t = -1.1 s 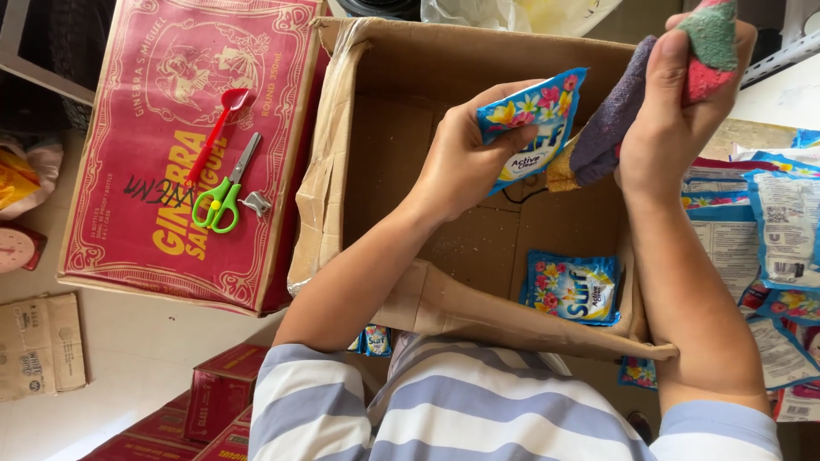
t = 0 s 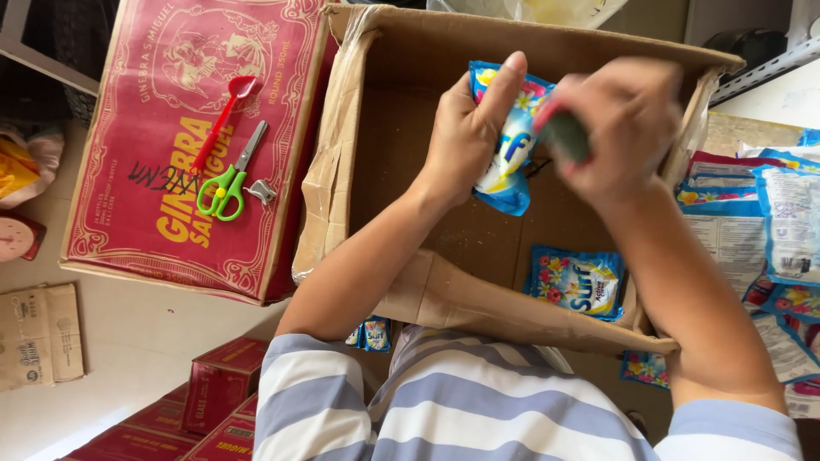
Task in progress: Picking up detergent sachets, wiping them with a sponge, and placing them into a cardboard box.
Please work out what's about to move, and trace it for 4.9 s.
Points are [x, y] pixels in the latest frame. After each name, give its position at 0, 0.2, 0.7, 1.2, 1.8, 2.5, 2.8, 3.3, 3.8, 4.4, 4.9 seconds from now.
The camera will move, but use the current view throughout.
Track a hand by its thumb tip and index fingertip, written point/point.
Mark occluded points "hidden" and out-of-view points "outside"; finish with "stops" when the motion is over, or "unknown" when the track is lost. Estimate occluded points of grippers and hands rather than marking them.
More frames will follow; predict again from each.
blue Surf detergent sachet: [511, 134] [521, 133] [525, 136] [507, 98] [496, 77] [509, 103] [511, 89] [528, 68] [545, 86] [498, 65] [493, 64]
multicolored cleaning cloth: [570, 132] [626, 104] [631, 89] [623, 128] [603, 115] [562, 137] [537, 176] [562, 138] [611, 97] [591, 59] [595, 88]
left hand: [522, 62]/[511, 105] [528, 63]/[520, 110] [524, 62]/[516, 105] [517, 60]/[511, 69] [521, 67]/[503, 48] [543, 78]/[510, 78] [545, 73]/[504, 76] [542, 69]/[530, 55] [536, 118]/[546, 88] [480, 65]/[490, 51] [469, 63]/[483, 46]
right hand: [547, 118]/[555, 95] [624, 78]/[647, 61] [626, 54]/[640, 42] [610, 115]/[639, 86] [586, 70]/[597, 69] [535, 115]/[556, 93] [516, 170]/[522, 150] [532, 111]/[574, 36] [596, 62]/[619, 35] [562, 34]/outside [582, 55]/[632, 37]

